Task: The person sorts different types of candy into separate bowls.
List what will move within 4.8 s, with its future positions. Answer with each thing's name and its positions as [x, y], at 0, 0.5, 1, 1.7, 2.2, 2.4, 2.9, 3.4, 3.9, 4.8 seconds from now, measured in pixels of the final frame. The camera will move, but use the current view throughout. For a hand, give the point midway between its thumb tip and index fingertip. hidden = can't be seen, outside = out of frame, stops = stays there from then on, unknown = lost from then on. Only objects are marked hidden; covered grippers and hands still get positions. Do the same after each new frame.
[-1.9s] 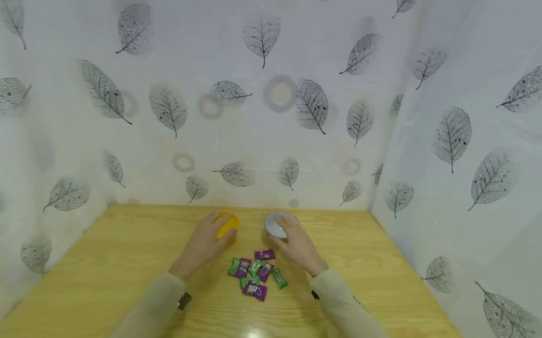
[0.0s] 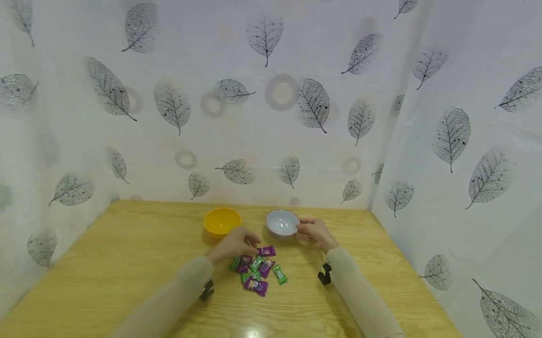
purple wrapped candy: [267, 252] [267, 250] [266, 251] [265, 253] [266, 244] [266, 241] [267, 230] [268, 218] [272, 221] [283, 228]
left hand: [259, 249] [264, 250] [263, 252] [263, 254] [267, 249] [265, 245] [267, 234] [267, 222] stops

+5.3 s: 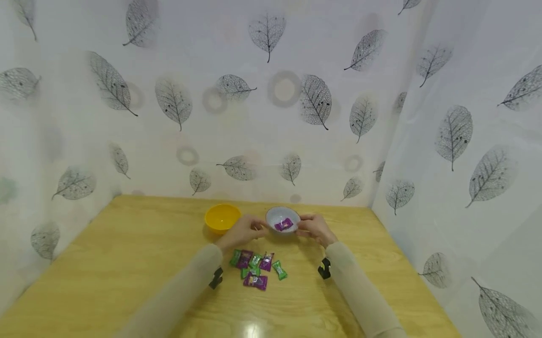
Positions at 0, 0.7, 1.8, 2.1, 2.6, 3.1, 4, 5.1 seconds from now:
purple wrapped candy: [267, 262] [267, 262] [268, 263] [269, 263] [269, 256] [271, 247] [277, 222] [279, 220]
left hand: [269, 232] [267, 247] [268, 263] [268, 262] [268, 257] [269, 248] [273, 224] [279, 222]

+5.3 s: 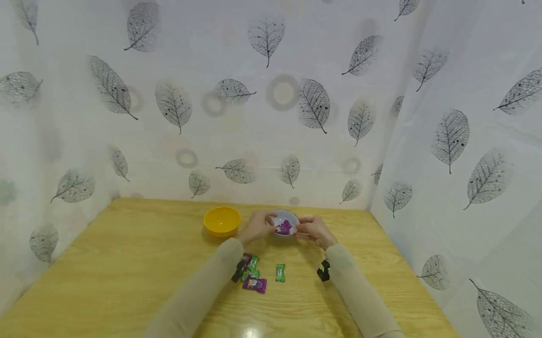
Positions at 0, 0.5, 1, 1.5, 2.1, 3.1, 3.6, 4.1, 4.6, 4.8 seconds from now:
purple wrapped candy: [255, 284] [255, 284] [255, 284] [255, 284] [255, 284] [259, 280] [259, 281] [259, 276] [259, 254] [259, 246]
left hand: [276, 223] [273, 224] [267, 233] [257, 249] [250, 272] [254, 281] [253, 283] [254, 278] [257, 257] [256, 250]

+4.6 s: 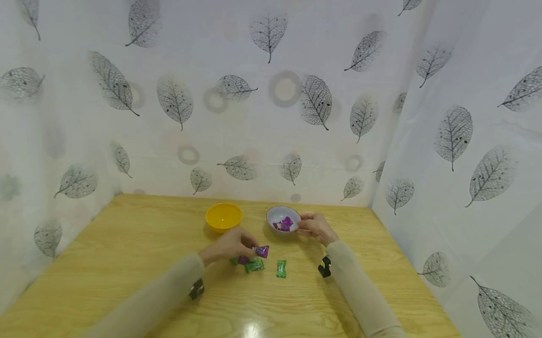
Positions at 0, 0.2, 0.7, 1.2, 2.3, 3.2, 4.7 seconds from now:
purple wrapped candy: [260, 251] [260, 242] [268, 229] [272, 222] [276, 210] [276, 221] [276, 221]
left hand: [258, 254] [258, 247] [263, 234] [267, 226] [273, 213] [269, 217] [250, 238]

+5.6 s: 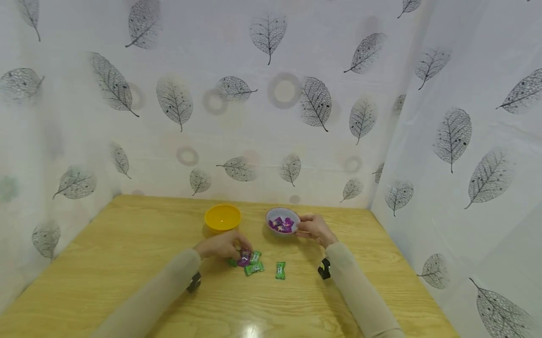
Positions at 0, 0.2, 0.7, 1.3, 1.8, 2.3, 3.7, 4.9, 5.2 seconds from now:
purple wrapped candy: [244, 258] [247, 258] [248, 260] [251, 252] [256, 243] [264, 233] [281, 220] stops
left hand: [245, 257] [247, 260] [247, 262] [251, 254] [254, 245] [262, 235] [278, 219] [269, 215] [263, 214]

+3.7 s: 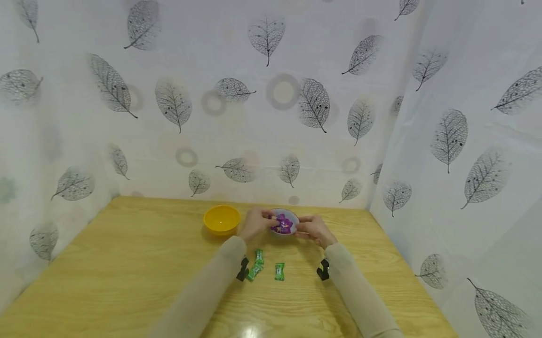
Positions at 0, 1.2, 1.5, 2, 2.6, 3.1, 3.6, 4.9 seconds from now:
left hand: [277, 219] [268, 216] [262, 215] [252, 216] [221, 208] [208, 208] [206, 213] [207, 213]
right hand: [297, 224] [297, 224] [300, 222] [299, 219] [285, 226] [277, 242] [278, 258] [278, 271]

